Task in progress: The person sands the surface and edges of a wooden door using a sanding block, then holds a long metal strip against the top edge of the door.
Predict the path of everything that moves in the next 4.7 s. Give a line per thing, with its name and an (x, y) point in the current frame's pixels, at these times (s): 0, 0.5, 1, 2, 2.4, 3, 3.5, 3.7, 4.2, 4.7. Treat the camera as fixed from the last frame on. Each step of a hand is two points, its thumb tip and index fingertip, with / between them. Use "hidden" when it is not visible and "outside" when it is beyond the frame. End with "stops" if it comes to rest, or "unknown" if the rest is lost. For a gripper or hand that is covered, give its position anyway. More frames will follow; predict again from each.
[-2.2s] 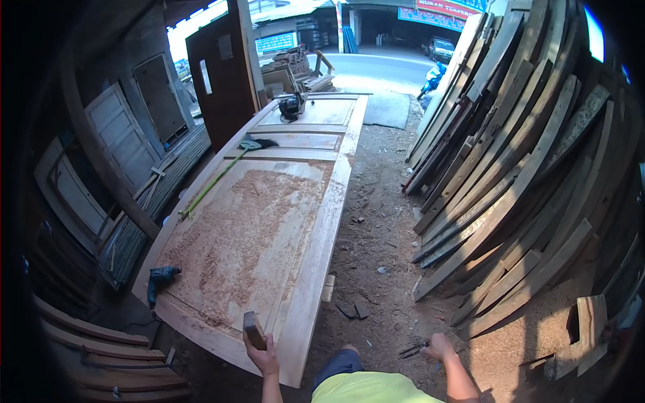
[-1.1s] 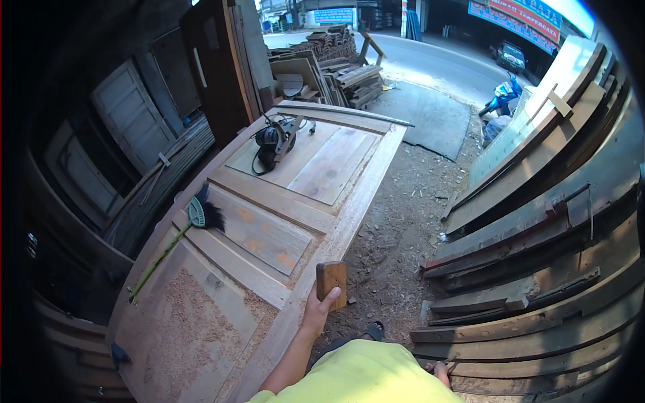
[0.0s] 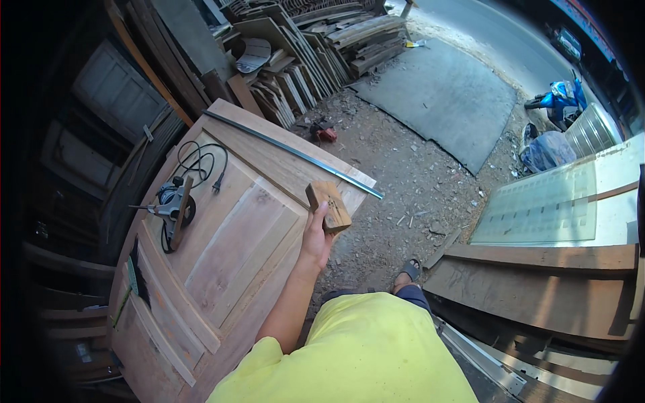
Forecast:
wooden block: (329, 207) (342, 169) (321, 165) (313, 163) (322, 179) (319, 157) (327, 148) (333, 152) (358, 186) (298, 154)
metal pincers: (444, 271) (477, 211) (470, 179) (370, 135) (351, 181) (334, 212) (337, 184) stops
left hand: (322, 204)/(330, 198) (336, 164)/(336, 165) (327, 160)/(310, 170) (317, 161)/(304, 174) (332, 169)/(323, 188) (333, 156)/(318, 161) (339, 154)/(325, 148) (338, 157)/(326, 152) (321, 156)/(308, 151) (319, 160)/(303, 155)
right hand: (426, 336)/(423, 341) (474, 209)/(473, 216) (468, 184)/(472, 191) (368, 133)/(373, 135) (355, 176)/(355, 174) (341, 209)/(335, 205) (335, 142)/(310, 146) (336, 149)/(318, 154) (342, 184)/(354, 192) (302, 144)/(284, 150)

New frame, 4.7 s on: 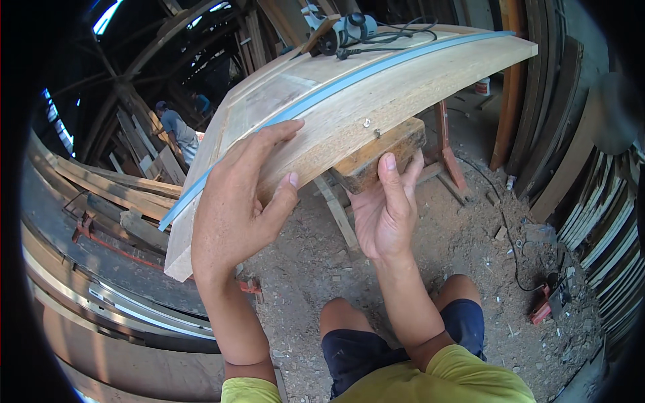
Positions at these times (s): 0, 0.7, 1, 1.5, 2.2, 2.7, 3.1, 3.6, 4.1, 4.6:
wooden block: (380, 155) (392, 147) (386, 151) (430, 78) (369, 102) (369, 103) (354, 113) (345, 117) (327, 120) (401, 144)
left hand: (286, 179)/(293, 126) (274, 200)/(293, 130) (268, 204)/(288, 133) (295, 182)/(289, 138) (247, 128)/(255, 128) (213, 121)/(235, 113) (207, 123)/(222, 112) (202, 124)/(217, 113) (215, 109)/(218, 108) (223, 114)/(219, 115)
right hand: (395, 154)/(405, 128) (394, 151)/(414, 125) (394, 150)/(412, 127) (469, 110)/(440, 59) (378, 110)/(339, 84) (387, 117)/(348, 88) (376, 121)/(343, 100) (365, 120)/(329, 103) (329, 120)/(302, 92) (422, 146)/(430, 121)

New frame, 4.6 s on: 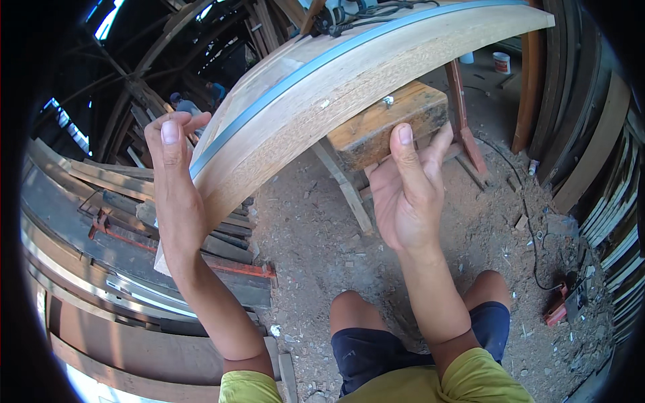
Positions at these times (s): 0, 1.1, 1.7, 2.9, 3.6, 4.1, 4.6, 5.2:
wooden block: (388, 125) (372, 117) (380, 203) (378, 248) (424, 229) (422, 267) (426, 285) (424, 300)
left hand: (170, 121)/(189, 114) (163, 132)/(187, 116) (181, 116)/(197, 119) (336, 251)/(351, 234) (220, 274)/(180, 255) (236, 284)/(193, 259) (204, 150)/(204, 115) (221, 125)/(221, 114)
right hand: (407, 127)/(427, 96) (394, 122)/(414, 99) (373, 205)/(419, 176) (370, 267)/(426, 172) (442, 227)/(469, 181) (411, 270)/(441, 246) (416, 276)/(432, 259) (441, 224)/(444, 209)

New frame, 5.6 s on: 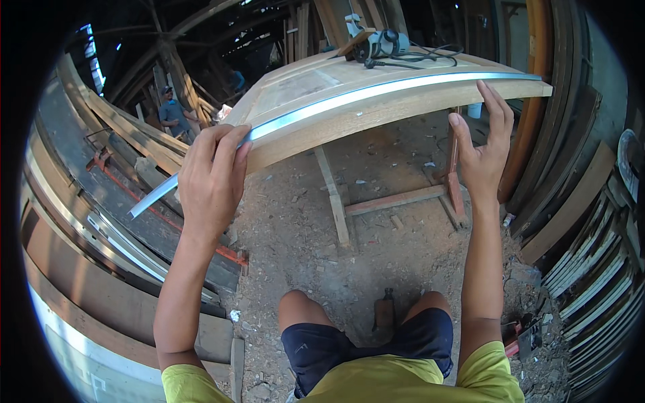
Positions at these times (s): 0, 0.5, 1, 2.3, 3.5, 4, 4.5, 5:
long bluish metal strip: (338, 102) (342, 133) (349, 144) (331, 119) (326, 128) (359, 149) (357, 146) (354, 141)
left hand: (245, 145)/(244, 128) (246, 171)/(246, 154) (246, 177)/(249, 162) (235, 174)/(232, 156) (231, 179)/(227, 159) (246, 185)/(244, 170) (246, 185)/(245, 169) (241, 182)/(242, 165)
right hand: (453, 117)/(471, 89) (434, 117)/(426, 99) (433, 116)/(424, 98) (428, 108)/(428, 94) unknown

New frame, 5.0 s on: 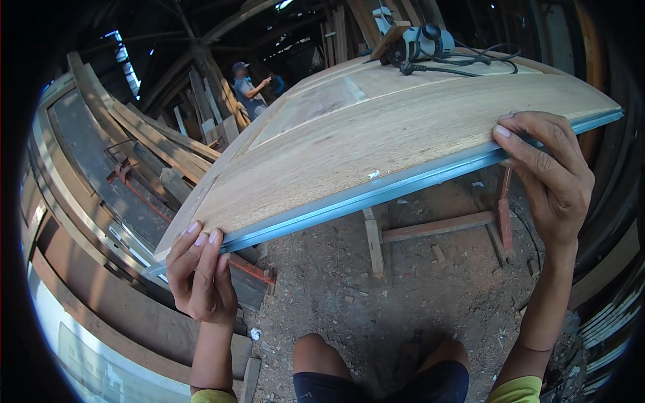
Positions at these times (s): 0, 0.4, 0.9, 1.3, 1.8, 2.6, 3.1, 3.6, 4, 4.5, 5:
wooden block: (409, 356) (409, 356) (409, 356) (409, 356) (409, 348) (377, 325) (278, 337) (250, 350) (257, 351) (269, 351) (275, 348)
metal pincers: (421, 342) (421, 342) (421, 342) (421, 342) (421, 342) (415, 346) (356, 346) (295, 358) (301, 359) (306, 360) (318, 362)
long bluish metal strip: (378, 191) (358, 176) (346, 174) (437, 275) (451, 300) stops
left hand: (219, 250)/(214, 233) (203, 250)/(197, 228) (205, 240)/(197, 219) (305, 301)/(306, 291) (407, 354)/(394, 334) (361, 327)/(375, 324) (315, 328)/(325, 292) (294, 352)/(307, 302) (301, 351)/(307, 300) (304, 353)/(310, 302) (304, 363)/(309, 305)

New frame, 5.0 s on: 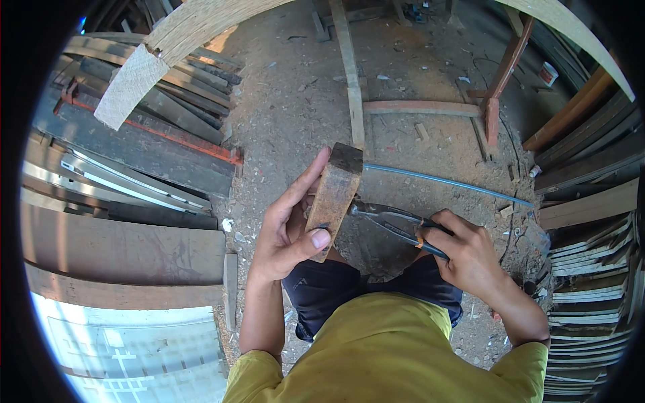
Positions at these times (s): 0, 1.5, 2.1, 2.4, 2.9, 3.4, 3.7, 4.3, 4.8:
wooden block: (334, 201) (414, 169) (508, 51) (502, 42) (495, 50) (486, 48) (498, 52) (555, 31) outside
metal pincers: (395, 223) hidden hidden hidden hidden hidden hidden (583, 195) (583, 195)
left hand: (331, 238)/(322, 156) (393, 134)/(412, 132) unknown
right hand: (437, 252)/(425, 238) (434, 197)/(416, 148) (567, 83)/(546, 50) (552, 59)/(534, 44) (559, 63)/(537, 47) (552, 58)/(530, 45) (569, 65)/(542, 44) unknown

